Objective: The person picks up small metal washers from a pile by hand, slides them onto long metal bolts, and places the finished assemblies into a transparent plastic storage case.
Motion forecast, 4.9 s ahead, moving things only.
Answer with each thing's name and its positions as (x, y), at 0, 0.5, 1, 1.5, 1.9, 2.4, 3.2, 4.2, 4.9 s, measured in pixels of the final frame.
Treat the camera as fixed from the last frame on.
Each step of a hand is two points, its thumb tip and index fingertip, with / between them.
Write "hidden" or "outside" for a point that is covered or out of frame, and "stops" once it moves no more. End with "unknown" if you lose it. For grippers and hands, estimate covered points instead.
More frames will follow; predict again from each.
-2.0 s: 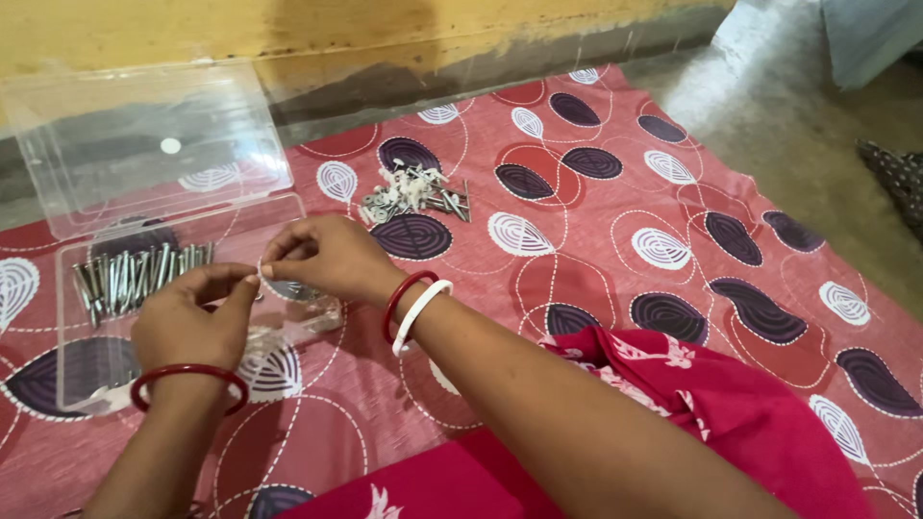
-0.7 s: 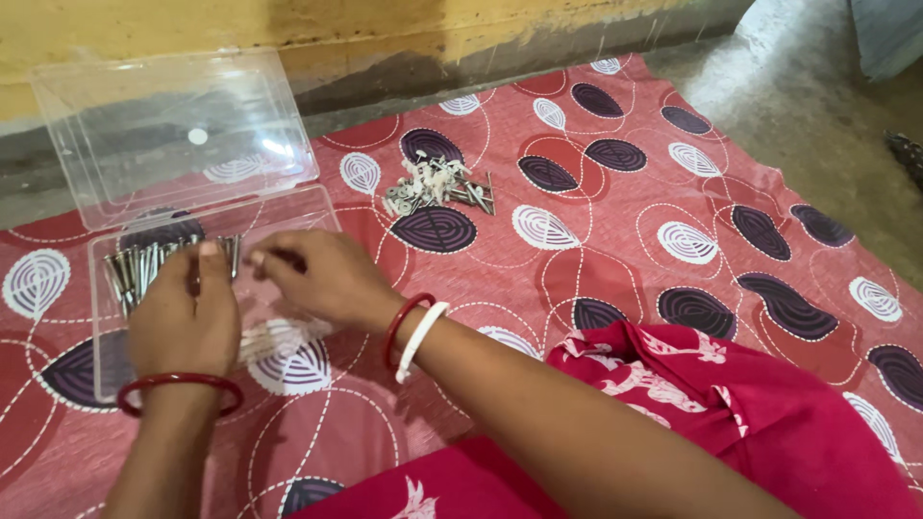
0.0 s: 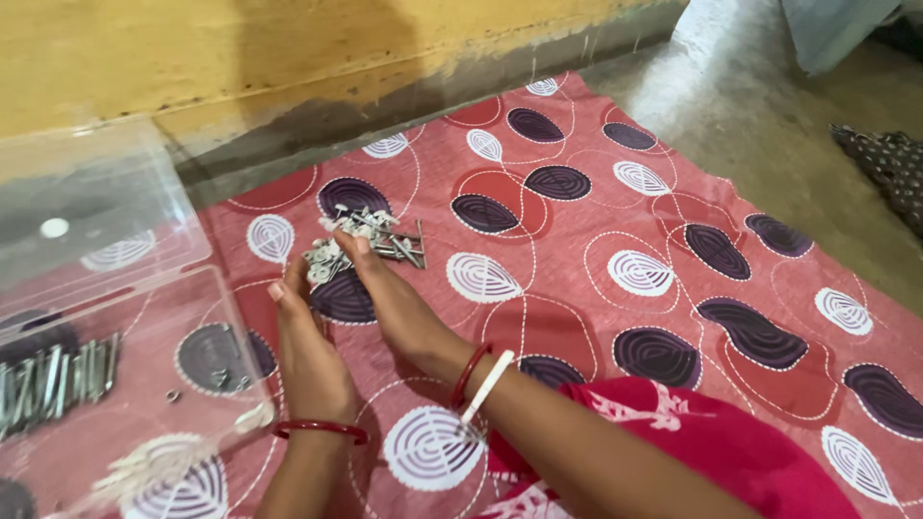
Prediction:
small metal washer: hidden hidden hidden (346, 284) (348, 283) (346, 273) (281, 295) hidden hidden
left hand: (272, 291)/(302, 258) (296, 276)/(309, 272) (303, 281)/(303, 276) (305, 289)/(311, 280) (315, 281)/(328, 285) (330, 286)/(328, 282) (276, 301)/(266, 296) (223, 424)/(222, 414) (222, 306)/(250, 268)
right hand: (370, 244)/(340, 239) (363, 249)/(353, 234) (344, 303)/(329, 262) (351, 289)/(339, 271) (350, 288)/(353, 272) (353, 286)/(358, 279) (289, 300)/(289, 291) (256, 398)/(243, 404) (307, 245)/(292, 235)

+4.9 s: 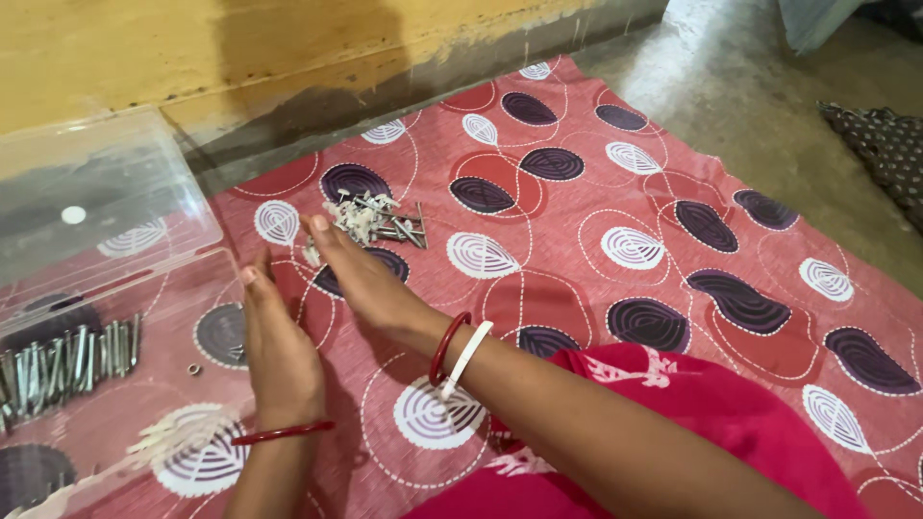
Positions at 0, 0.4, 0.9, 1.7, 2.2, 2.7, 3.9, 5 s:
small metal washer: (350, 264) (350, 264) (355, 269) (362, 276) (348, 273) (313, 280) hidden hidden
left hand: (245, 277)/(266, 245) (312, 254)/(327, 239) (336, 267)/(341, 260) (355, 274)/(357, 260) (351, 271)/(346, 263) (309, 280)/(302, 269) (243, 391)/(250, 380) (288, 274)/(308, 237)
right hand: (321, 220)/(303, 215) (398, 211)/(361, 215) (364, 273)/(350, 256) (377, 271)/(372, 260) (370, 263)/(365, 256) (325, 277)/(318, 265) (282, 382)/(263, 383) (360, 221)/(332, 218)

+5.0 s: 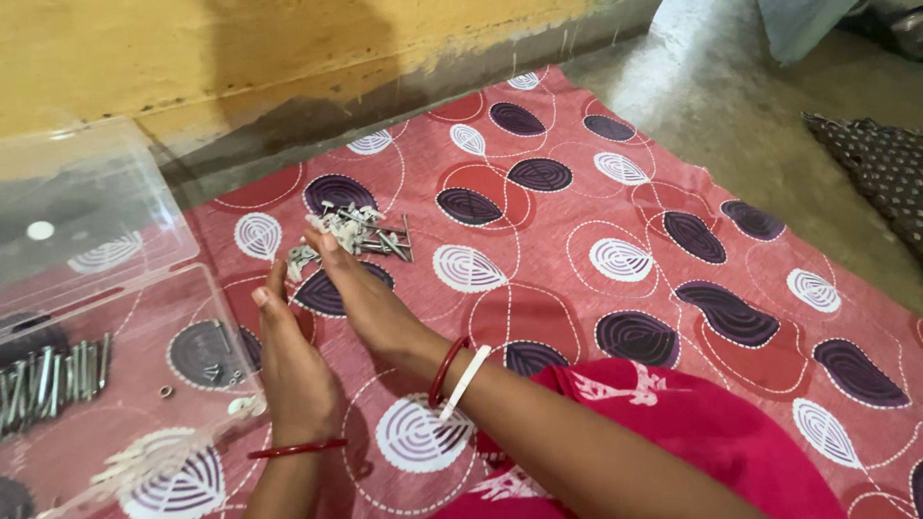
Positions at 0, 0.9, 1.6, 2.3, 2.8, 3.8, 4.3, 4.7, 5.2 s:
long metal bolt: hidden hidden (395, 237) (364, 246) (283, 284) (32, 410) (16, 398) outside hidden
left hand: (253, 295)/(281, 253) (355, 265)/(373, 267) (381, 252)/(379, 267) (357, 249)/(349, 255) (277, 291)/(277, 293) outside/(23, 403) outside/(10, 386) outside/(3, 381) outside
right hand: (332, 238)/(307, 231) (406, 258)/(405, 253) (405, 247)/(403, 234) (378, 254)/(377, 247) (297, 297)/(294, 293) (29, 403)/(50, 405) (19, 388)/(55, 394) (9, 383)/(52, 378) outside/(27, 355)

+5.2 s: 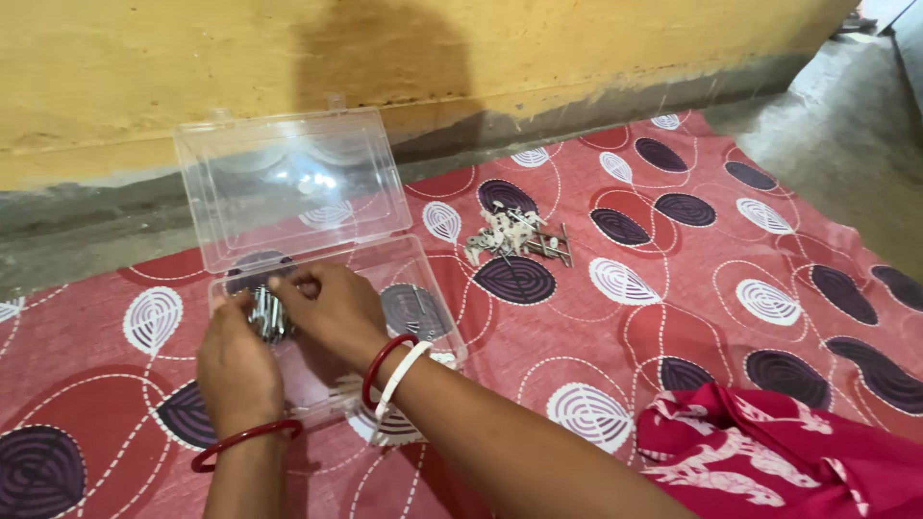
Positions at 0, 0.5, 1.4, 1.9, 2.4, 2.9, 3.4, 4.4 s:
small metal nut: hidden hidden hidden hidden hidden (485, 248) (419, 275) hidden
left hand: (220, 301)/(250, 297) (285, 279)/(307, 242) (485, 247)/(509, 249) (475, 250)/(500, 269) (488, 253)/(491, 268) (453, 247)/(490, 263) (359, 281)/(402, 289) (381, 275)/(411, 295)
right hand: (272, 285)/(291, 287) (392, 222)/(361, 214) (519, 248)/(516, 249) (524, 253)/(523, 256) (516, 256)/(520, 263) (489, 260)/(490, 254) (423, 286)/(421, 269) (412, 272)/(417, 265)

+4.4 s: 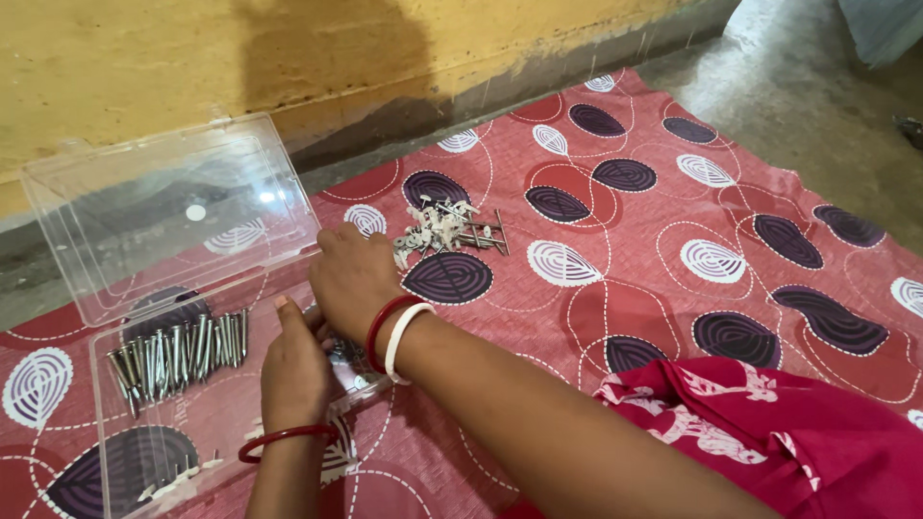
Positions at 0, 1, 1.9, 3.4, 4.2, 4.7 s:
left hand: (282, 298)/(332, 310) (292, 291)/(334, 318) (293, 288)/(338, 306) (341, 247)/(371, 217) (476, 231)/(493, 223) (497, 230)/(498, 223)
right hand: (324, 288)/(331, 278) (324, 298)/(337, 285) (328, 290)/(339, 282) (442, 191)/(395, 189) (511, 220)/(509, 217) (504, 233)/(505, 222)

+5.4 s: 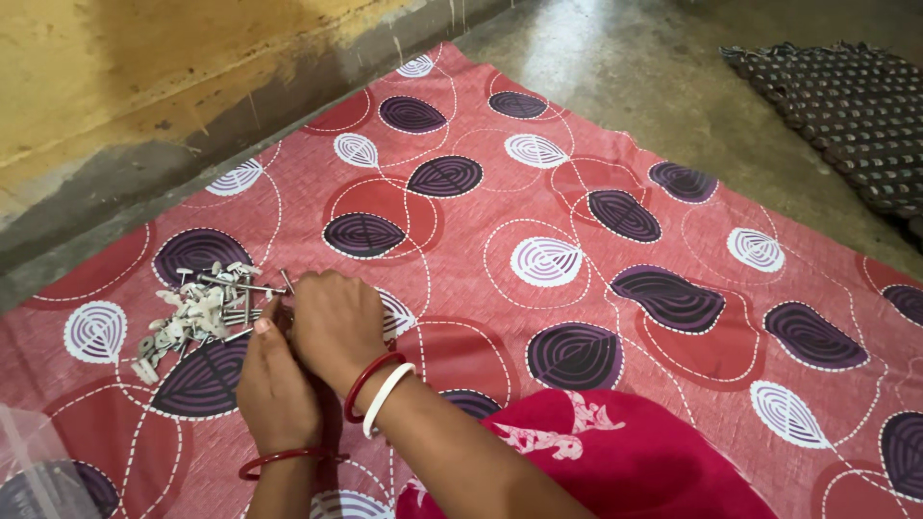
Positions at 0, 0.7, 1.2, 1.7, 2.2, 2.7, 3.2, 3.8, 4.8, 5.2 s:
long metal bolt: (288, 283) (209, 329) (4, 469) outside outside outside hidden hidden hidden hidden
left hand: (262, 321)/(278, 300) (206, 344)/(210, 338) (7, 496)/(15, 476) outside outside outside outside outside outside outside
right hand: (286, 305)/(311, 307) (236, 361)/(241, 365) (25, 518)/(53, 502) outside outside outside outside outside outside outside

